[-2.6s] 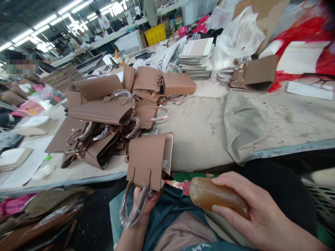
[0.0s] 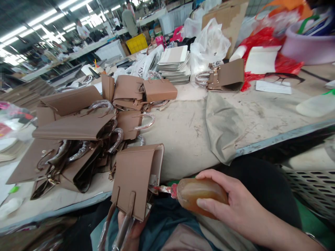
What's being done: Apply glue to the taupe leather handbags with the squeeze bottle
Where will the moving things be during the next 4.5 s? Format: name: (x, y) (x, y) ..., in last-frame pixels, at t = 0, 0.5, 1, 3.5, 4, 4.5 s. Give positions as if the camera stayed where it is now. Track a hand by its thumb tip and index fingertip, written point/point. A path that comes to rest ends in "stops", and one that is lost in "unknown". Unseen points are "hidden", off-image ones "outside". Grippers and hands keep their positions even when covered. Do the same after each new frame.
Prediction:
taupe leather handbag: hidden hidden (137, 182) (131, 167) (145, 149) (155, 140)
amber glue squeeze bottle: (200, 196) (201, 198) (199, 195) (194, 167) (195, 168) (204, 159)
right hand: (203, 201)/(196, 186) (203, 201)/(197, 189) (206, 202)/(195, 187) (198, 176)/(193, 164) (198, 176)/(195, 167) (207, 167)/(205, 157)

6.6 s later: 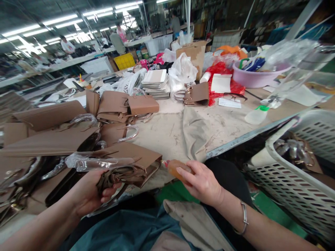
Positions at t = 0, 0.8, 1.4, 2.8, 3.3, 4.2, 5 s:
taupe leather handbag: hidden (136, 156) (147, 144) (129, 161) (131, 171) (117, 172) (108, 170)
amber glue squeeze bottle: (179, 170) (180, 164) (184, 152) (228, 126) stops
right hand: (185, 177)/(177, 171) (186, 168)/(181, 160) (188, 158)/(184, 150) (220, 134)/(233, 129) (141, 180)/(144, 163) (125, 181)/(126, 176) (231, 139)/(254, 126)

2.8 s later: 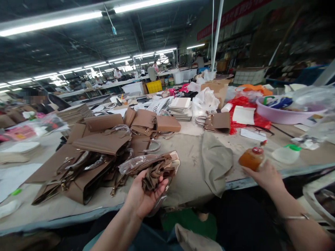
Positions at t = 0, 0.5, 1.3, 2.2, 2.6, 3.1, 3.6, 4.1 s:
taupe leather handbag: (156, 170) (157, 180) (147, 177) (139, 173) (139, 178) (141, 188) (142, 201) (146, 196)
amber glue squeeze bottle: (252, 159) (251, 160) (251, 160) (251, 160) (252, 159) (232, 160) (192, 177) (190, 175)
left hand: (150, 172)/(158, 174) (166, 184)/(171, 178) (151, 190)/(155, 172) (128, 165)/(126, 158) unknown
right hand: (243, 166)/(259, 163) (164, 190)/(168, 176) (153, 186)/(153, 183) (256, 173)/(284, 165) (241, 166)/(256, 161) (231, 167)/(234, 153) (205, 180)/(188, 174) (199, 178)/(185, 172)

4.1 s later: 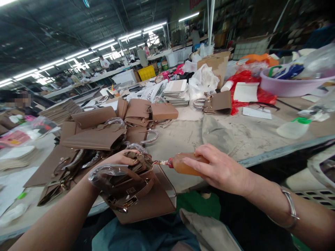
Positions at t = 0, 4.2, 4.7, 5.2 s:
taupe leather handbag: (141, 192) hidden (144, 176) (148, 179)
amber glue squeeze bottle: (188, 164) (189, 172) stops
right hand: (200, 165)/(184, 160) (197, 175)/(184, 170) (195, 177)/(184, 170) (195, 180)/(183, 169)

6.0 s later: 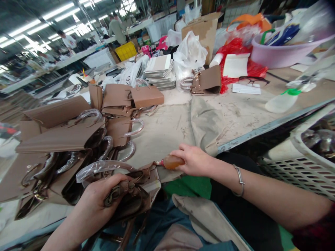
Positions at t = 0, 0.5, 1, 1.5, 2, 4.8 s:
taupe leather handbag: (133, 190) (133, 188) (134, 185) (133, 182) (133, 182) hidden
amber glue squeeze bottle: (174, 162) (174, 160) (175, 160) (177, 165) (176, 168) (242, 118)
left hand: (126, 188)/(131, 184) (126, 184)/(130, 180) (127, 181)/(129, 178) (127, 179)/(128, 178) (127, 176)/(126, 177) unknown
right hand: (178, 165)/(171, 158) (177, 165)/(173, 158) (178, 166)/(174, 158) (181, 169)/(175, 160) (184, 173)/(173, 164) (238, 129)/(256, 112)

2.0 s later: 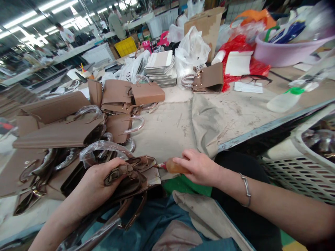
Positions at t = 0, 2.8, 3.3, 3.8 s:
taupe leather handbag: (133, 178) hidden (137, 144) (150, 157)
amber glue squeeze bottle: (177, 166) (245, 117) stops
right hand: (185, 171)/(174, 162) (240, 128)/(259, 111) (145, 169)/(139, 171) (166, 167)/(165, 160)

